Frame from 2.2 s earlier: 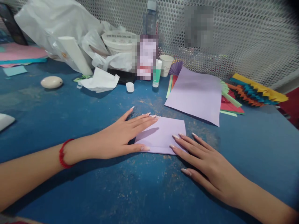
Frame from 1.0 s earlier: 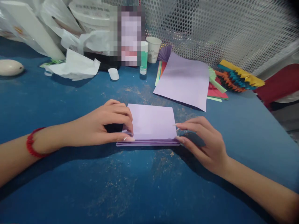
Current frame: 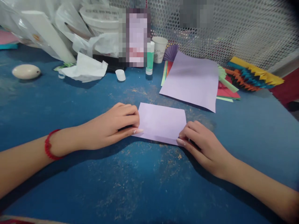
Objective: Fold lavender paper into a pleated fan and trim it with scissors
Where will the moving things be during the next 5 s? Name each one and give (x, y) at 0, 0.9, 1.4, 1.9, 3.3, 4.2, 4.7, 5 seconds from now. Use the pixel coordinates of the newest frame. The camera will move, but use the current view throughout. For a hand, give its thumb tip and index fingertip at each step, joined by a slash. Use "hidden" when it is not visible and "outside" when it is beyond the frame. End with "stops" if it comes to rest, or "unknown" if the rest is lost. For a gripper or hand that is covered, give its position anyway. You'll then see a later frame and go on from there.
partly pleated lavender paper: (161, 124) (157, 129) stops
left hand: (137, 129)/(134, 134) (136, 138)/(132, 146) (137, 140)/(142, 142) (132, 138)/(160, 148) (137, 134)/(155, 127) (137, 134)/(156, 125) (135, 130)/(155, 125) (136, 130)/(154, 124)
right hand: (180, 139)/(183, 145) (180, 140)/(183, 147) (180, 139)/(185, 146) (180, 137)/(185, 144) (177, 189)/(164, 153) (178, 181)/(158, 166) (168, 177)/(150, 162) (173, 174)/(153, 159)

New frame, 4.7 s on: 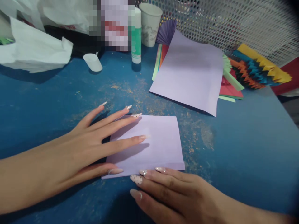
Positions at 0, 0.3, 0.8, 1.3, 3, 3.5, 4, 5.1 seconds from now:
partly pleated lavender paper: (146, 144) (144, 144) (146, 144) (146, 144) (146, 142) (142, 144) (209, 180) (161, 153)
right hand: (156, 220)/(134, 196) (163, 221)/(137, 192) (176, 194)/(164, 182) (186, 194)/(163, 183) (171, 203)/(156, 188) (176, 192)/(162, 173) (212, 208)/(211, 196) outside

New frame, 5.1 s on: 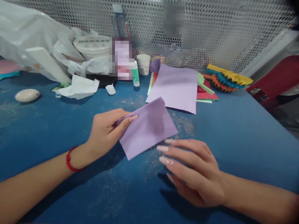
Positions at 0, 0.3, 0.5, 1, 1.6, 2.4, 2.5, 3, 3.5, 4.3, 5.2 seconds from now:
partly pleated lavender paper: (147, 128) (151, 127) (153, 126) (148, 132) (147, 134) (146, 133) (147, 133) (148, 132) (148, 134) stops
right hand: (172, 168)/(161, 160) (171, 152)/(162, 151) (169, 144)/(163, 140) (168, 149)/(162, 146) (166, 151)/(161, 151) (164, 144)/(169, 150) (163, 144)/(169, 149) (158, 164)/(152, 150) (158, 171)/(149, 152) (159, 164)/(151, 148) (163, 161)/(155, 145)

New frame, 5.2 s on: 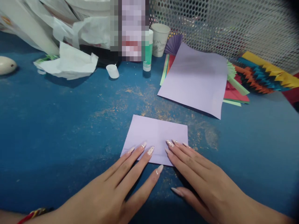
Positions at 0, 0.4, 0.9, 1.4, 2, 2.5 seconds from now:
left hand: (136, 211)/(159, 172) (139, 219)/(152, 167) (138, 212)/(152, 166) (120, 202)/(132, 159) (132, 203)/(151, 170) (123, 155)/(149, 146)
right hand: (180, 184)/(168, 157) (178, 182)/(166, 157) (174, 198)/(164, 157) (190, 207)/(178, 160) (189, 207)/(177, 163) (178, 162)/(178, 158)

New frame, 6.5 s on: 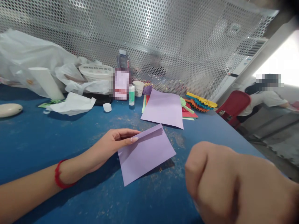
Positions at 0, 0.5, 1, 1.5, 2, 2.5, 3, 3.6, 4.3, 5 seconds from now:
partly pleated lavender paper: (145, 152) (143, 160) (142, 158) (142, 161) (143, 165) (136, 157) (137, 137) (135, 144) stops
left hand: (140, 137)/(142, 133) (139, 138)/(140, 136) (139, 145)/(140, 141) (139, 147)/(140, 146) (137, 147)/(139, 150) (130, 140)/(137, 141) (130, 145)/(128, 149) (127, 156)/(119, 160) (127, 148)/(119, 153) (129, 148)/(116, 150)

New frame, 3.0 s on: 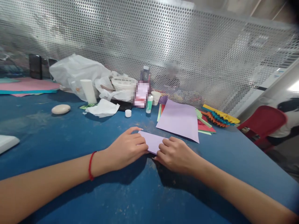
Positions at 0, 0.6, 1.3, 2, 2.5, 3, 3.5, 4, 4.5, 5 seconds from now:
partly pleated lavender paper: (153, 143) (151, 149) (150, 148) (151, 148) (150, 148) (150, 148) (150, 148) (149, 149) (155, 148) (153, 149)
left hand: (148, 150)/(145, 153) (143, 160)/(137, 162) (144, 152)/(136, 156) (146, 153)/(134, 153) (146, 153)/(134, 152) (146, 154)/(135, 150) (146, 153)/(136, 151) (146, 153)/(151, 140) (144, 153)/(155, 132) (145, 156)/(156, 135)
right hand: (154, 156)/(162, 156) (154, 165)/(161, 165) (154, 155)/(163, 156) (155, 155)/(162, 156) (156, 154)/(162, 156) (156, 156)/(152, 137) unknown

